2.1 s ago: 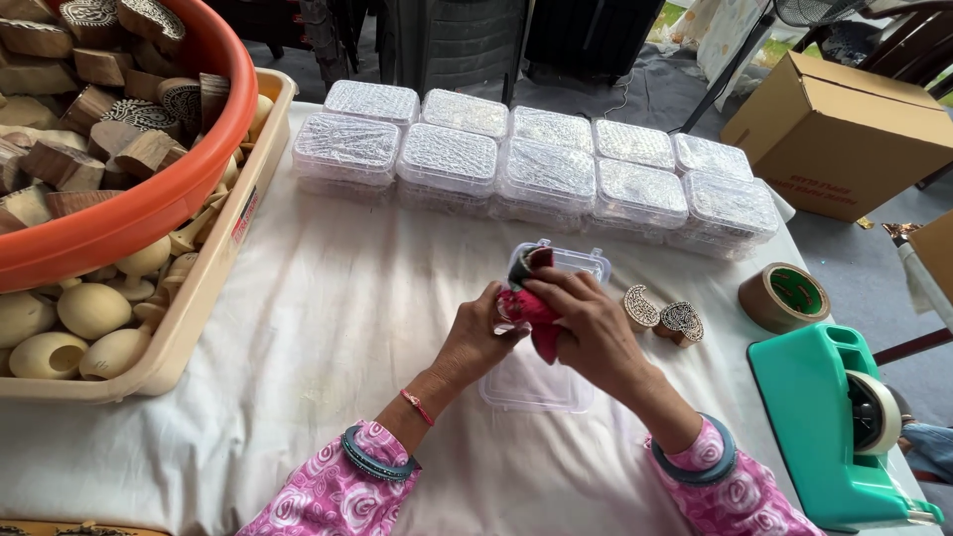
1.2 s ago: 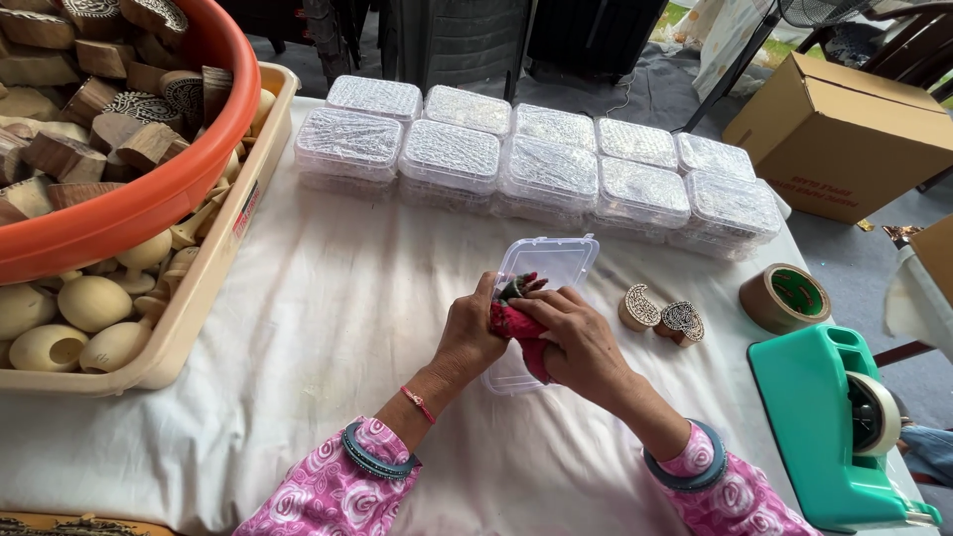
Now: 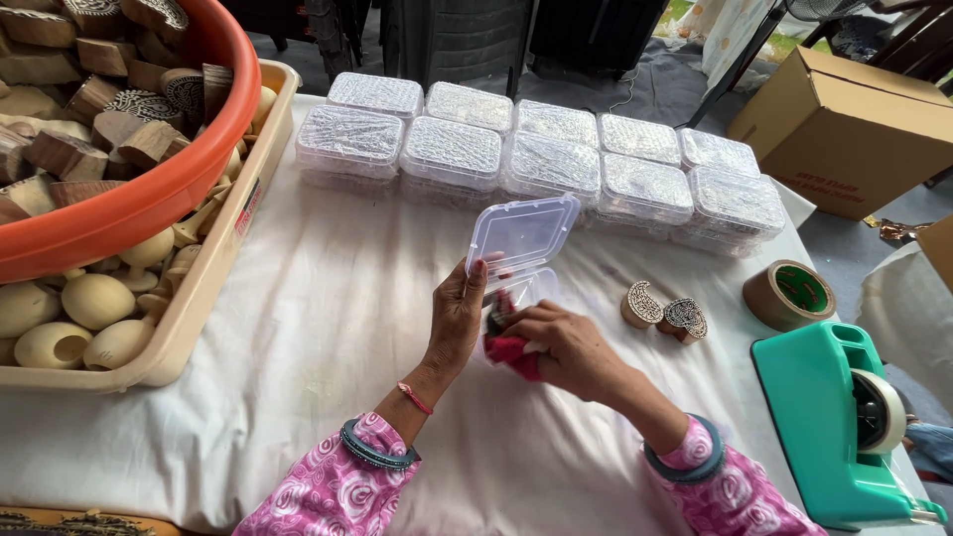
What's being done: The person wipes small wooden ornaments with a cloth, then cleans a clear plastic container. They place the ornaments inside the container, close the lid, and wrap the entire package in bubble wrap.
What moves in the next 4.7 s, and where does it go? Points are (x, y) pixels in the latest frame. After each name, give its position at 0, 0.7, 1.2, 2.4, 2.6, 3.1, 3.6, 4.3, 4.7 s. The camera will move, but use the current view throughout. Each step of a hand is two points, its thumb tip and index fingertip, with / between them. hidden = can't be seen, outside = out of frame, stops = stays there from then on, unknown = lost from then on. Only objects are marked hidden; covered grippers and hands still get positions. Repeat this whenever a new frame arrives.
clear plastic hinged container: (521, 265) (536, 284) (534, 272) (554, 277) (524, 259) (487, 252) (514, 266) (493, 254) (517, 251)
red and green knitted cloth: (511, 344) (525, 323) (522, 351) (519, 364) (500, 386) (532, 316) (509, 326) (515, 329) (511, 347)
left hand: (480, 263)/(502, 255) (511, 282)/(521, 266) (503, 284)/(515, 281) (516, 301)/(520, 281) (490, 282)/(499, 268) (445, 240)/(464, 245) (485, 264)/(492, 271) (456, 251)/(475, 255) (474, 256)/(497, 256)
right hand: (526, 357)/(500, 335) (528, 322)/(526, 274) (536, 344)/(520, 324) (534, 360)/(512, 316) (503, 386)/(476, 334) (541, 332)/(535, 299) (524, 345)/(515, 277) (530, 333)/(514, 276) (503, 345)/(495, 278)

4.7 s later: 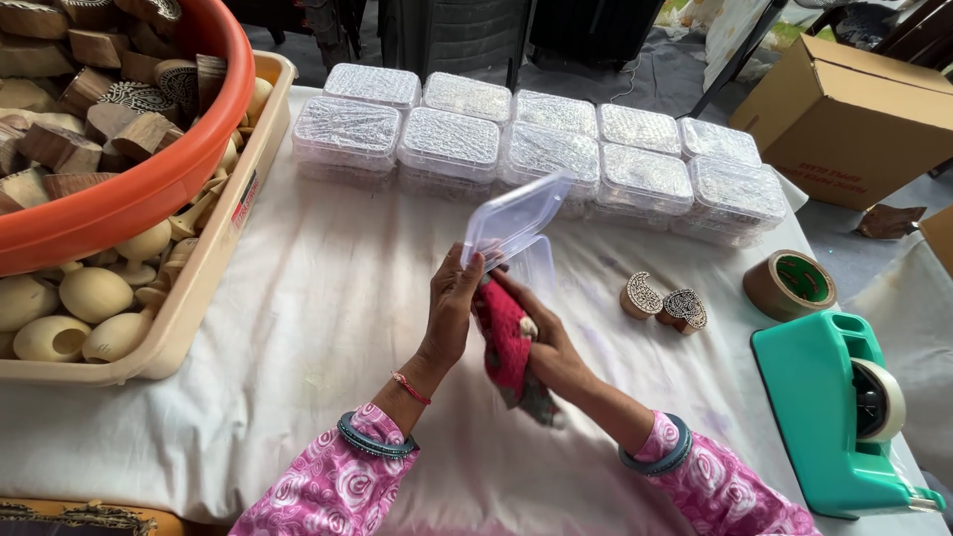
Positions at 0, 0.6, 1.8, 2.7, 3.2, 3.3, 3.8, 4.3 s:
clear plastic hinged container: (514, 246) (523, 272) (460, 248) (475, 252) (507, 268) (514, 279) (549, 298) (476, 255)
red and green knitted cloth: (509, 342) (487, 396) (504, 361) (567, 332) (606, 323) (614, 326) (604, 330) (587, 319)
left hand: (471, 251)/(494, 251) (487, 262)/(510, 273) (399, 254)/(436, 249) (418, 249)/(452, 255) (456, 241)/(489, 251) (462, 243)/(496, 234) (509, 267)/(522, 246) (427, 244)/(452, 245)
right hand: (501, 341)/(493, 273) (508, 396)/(472, 341) (499, 368)/(513, 308) (554, 315)/(580, 277) (588, 282)/(589, 260) (596, 280)/(592, 259) (592, 292)/(563, 278) (575, 292)/(583, 268)

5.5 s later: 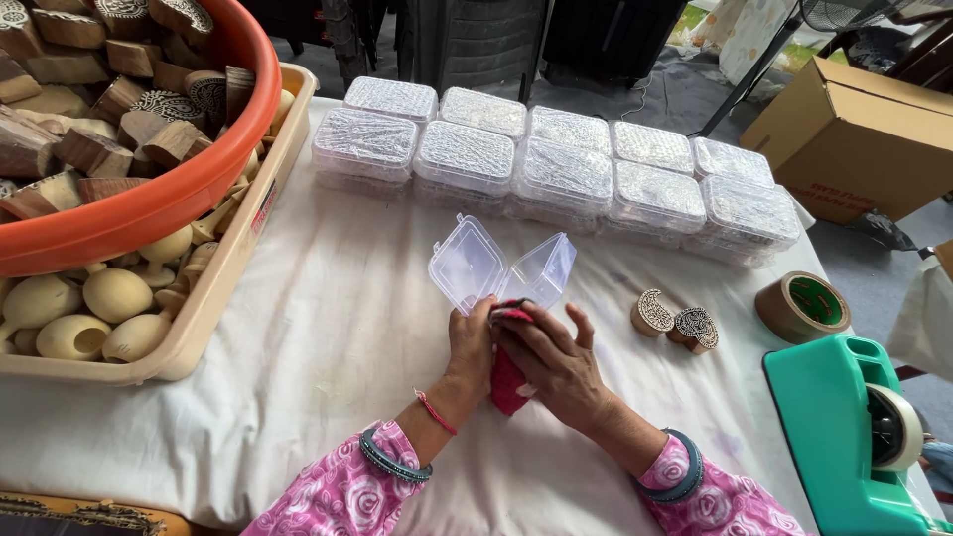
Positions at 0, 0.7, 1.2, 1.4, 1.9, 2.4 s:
clear plastic hinged container: (499, 271) (520, 272) (520, 275) (517, 268) (528, 292) (504, 298)
red and green knitted cloth: (509, 365) (571, 335) (579, 331) (581, 331) (633, 301) (542, 361)
left hand: (490, 295)/(500, 307) (525, 309)/(544, 308) (528, 312)/(536, 307) (518, 303)/(528, 296) (498, 271)/(498, 267) (510, 299)/(503, 267)
right hand: (513, 373)/(498, 334) (553, 327)/(566, 280) (556, 324)/(576, 271) (573, 310)/(596, 269) (640, 270)/(648, 247) (545, 383)/(486, 331)

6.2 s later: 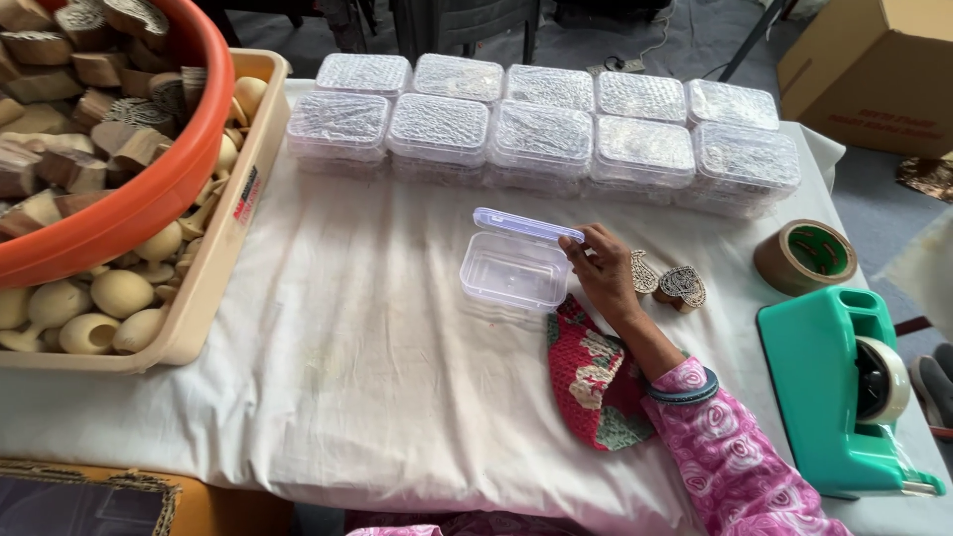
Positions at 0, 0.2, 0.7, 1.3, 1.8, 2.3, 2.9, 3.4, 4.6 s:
clear plastic hinged container: (517, 264) (517, 261) (535, 249) (520, 245) stops
light paisley carved wooden ornament: (643, 274) (643, 274) (643, 274) (647, 278) (515, 272) (501, 274) stops
dark carved wooden ornament: (681, 287) (681, 287) (681, 287) (681, 287) (681, 287) (681, 287) (685, 288) (666, 276) (536, 277)
left hand: outside/(589, 519) (546, 357)/(536, 331) (521, 289)/(505, 226) (508, 322)/(489, 227) stops
right hand: (561, 240)/(564, 243) (563, 235)/(563, 241) (578, 234)/(573, 222) (651, 310)/(637, 247) (507, 295)/(509, 243) (502, 298)/(501, 253) (684, 316)/(696, 253) (660, 294)/(670, 237) (532, 295)/(532, 259)

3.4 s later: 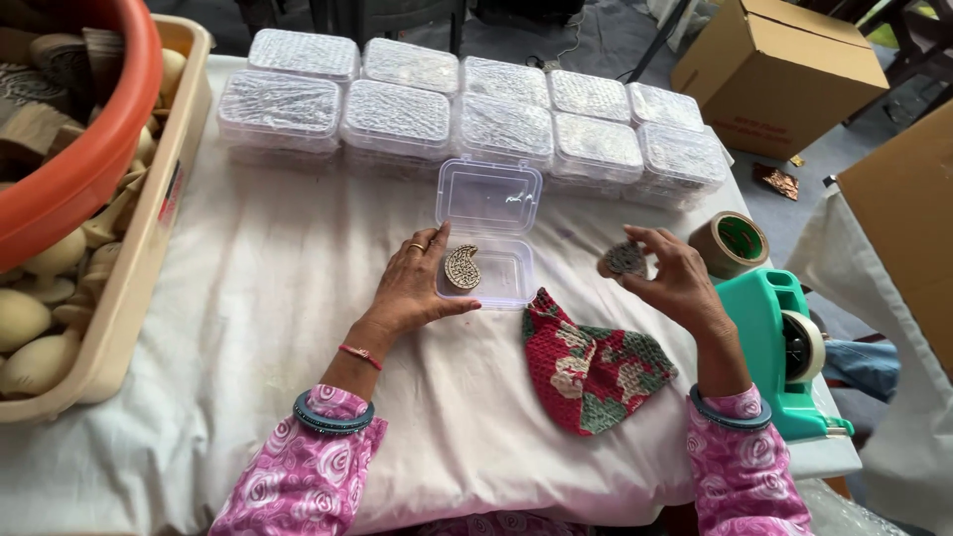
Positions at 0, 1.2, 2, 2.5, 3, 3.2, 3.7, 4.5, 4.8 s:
clear plastic hinged container: (485, 241) (485, 241) (483, 262) (486, 267) (486, 267) (488, 266) (486, 266) (487, 261) (492, 259)
dark carved wooden ornament: (624, 262) (501, 268) (501, 264) (501, 264) (501, 264) (501, 264) (501, 264) (501, 257) (508, 256)
left hand: (477, 312)/(444, 221) (480, 313)/(444, 222) (468, 319)/(428, 202) (467, 315)/(452, 233) (468, 315)/(453, 234) (469, 316)/(454, 238) (468, 314)/(453, 238) (468, 306)/(447, 222) (471, 302)/(449, 222)
right hand: (619, 279)/(625, 226) (498, 286)/(496, 249) (545, 241)/(533, 240) (525, 270)/(520, 263) (521, 270)/(519, 260) (521, 272)/(519, 260) (520, 272)/(517, 261) (534, 249)/(529, 240) (542, 259)/(539, 243)

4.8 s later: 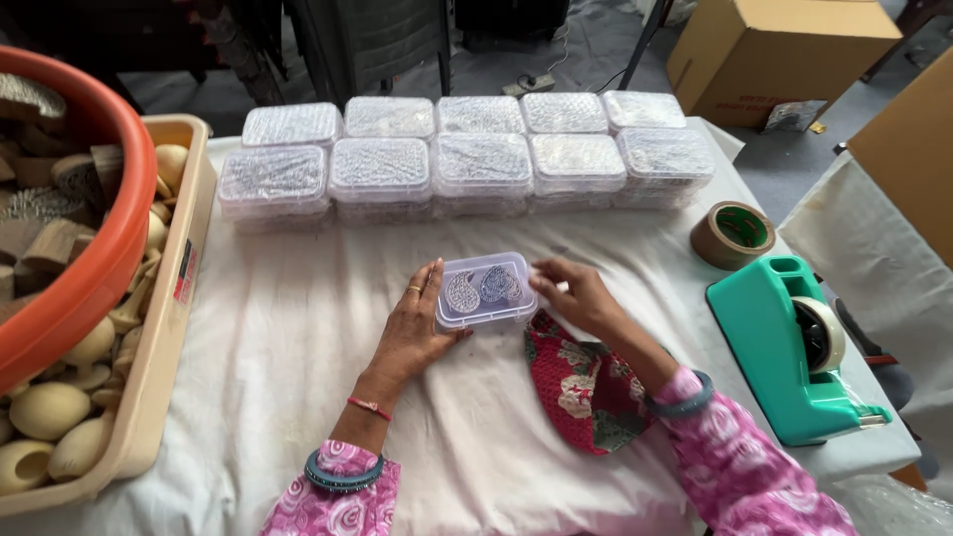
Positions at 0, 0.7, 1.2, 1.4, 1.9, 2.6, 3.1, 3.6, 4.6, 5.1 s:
clear bubble wrap sheet: (882, 506) (882, 506) (882, 506) (939, 535) (934, 532) (936, 514) outside (722, 376) (542, 364) (546, 379)
crumpled clear plastic wrap: hidden hidden hidden hidden hidden hidden hidden hidden outside (859, 533)
left hand: (471, 334)/(438, 260) (474, 334)/(449, 267) (468, 332)/(445, 261) (461, 331)/(440, 261) (464, 330)/(446, 258) (459, 334)/(438, 262) (643, 487)/(640, 365) (613, 400)/(611, 320) (444, 336)/(438, 328) (456, 344)/(447, 331)
right hand: (535, 283)/(532, 267) (670, 409)/(668, 366) (908, 512)/(928, 506) (838, 512)/(866, 493) (897, 514)/(911, 509) outside outside (800, 342)/(799, 332) (923, 405)/(935, 395) (893, 462)/(913, 455)

